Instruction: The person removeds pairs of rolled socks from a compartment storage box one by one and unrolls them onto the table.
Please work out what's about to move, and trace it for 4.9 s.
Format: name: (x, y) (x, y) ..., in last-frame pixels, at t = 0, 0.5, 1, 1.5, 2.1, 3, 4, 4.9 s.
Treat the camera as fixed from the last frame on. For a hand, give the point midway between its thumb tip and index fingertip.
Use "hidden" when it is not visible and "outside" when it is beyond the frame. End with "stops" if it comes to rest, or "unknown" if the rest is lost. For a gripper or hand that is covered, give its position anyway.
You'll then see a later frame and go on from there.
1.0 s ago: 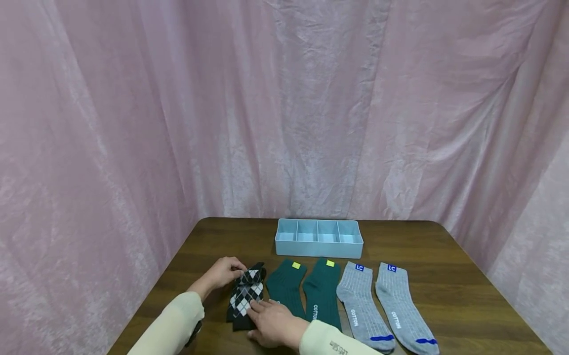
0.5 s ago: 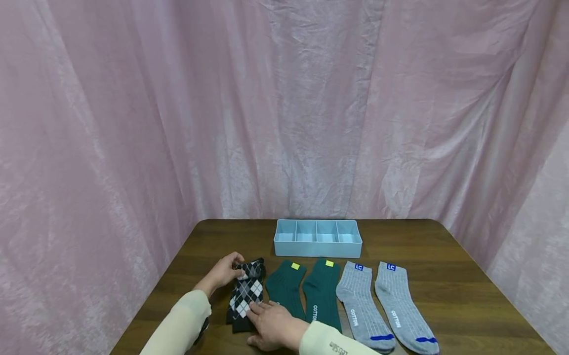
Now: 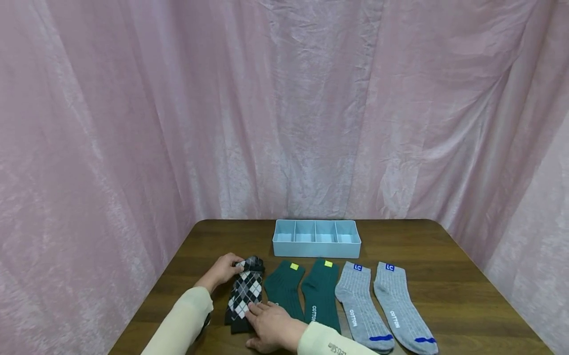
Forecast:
black argyle sock: (245, 293) (246, 290) (247, 286) (247, 283) (247, 281) (238, 279) (224, 278) (223, 278)
black argyle sock: (253, 293) (254, 290) (256, 286) (256, 283) (256, 281) (247, 277) (230, 272) hidden
left hand: (242, 265) (241, 255) (240, 249) (245, 254) (249, 255) (228, 259) (199, 271) (205, 272)

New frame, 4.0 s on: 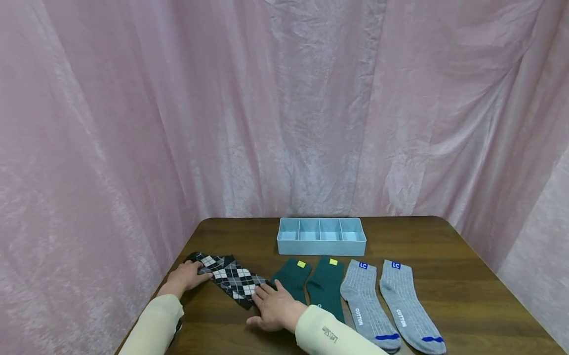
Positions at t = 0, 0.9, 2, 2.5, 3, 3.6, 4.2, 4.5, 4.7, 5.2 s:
black argyle sock: (229, 277) (228, 277) (226, 280) (223, 281) (229, 296) (241, 295) (256, 295) stops
left hand: (204, 270) (210, 271) (208, 282) (209, 288) (222, 295) (239, 293) (255, 291) (247, 287) (239, 288) (236, 289)
right hand: (246, 308) (243, 312) (261, 294) (269, 298) unknown

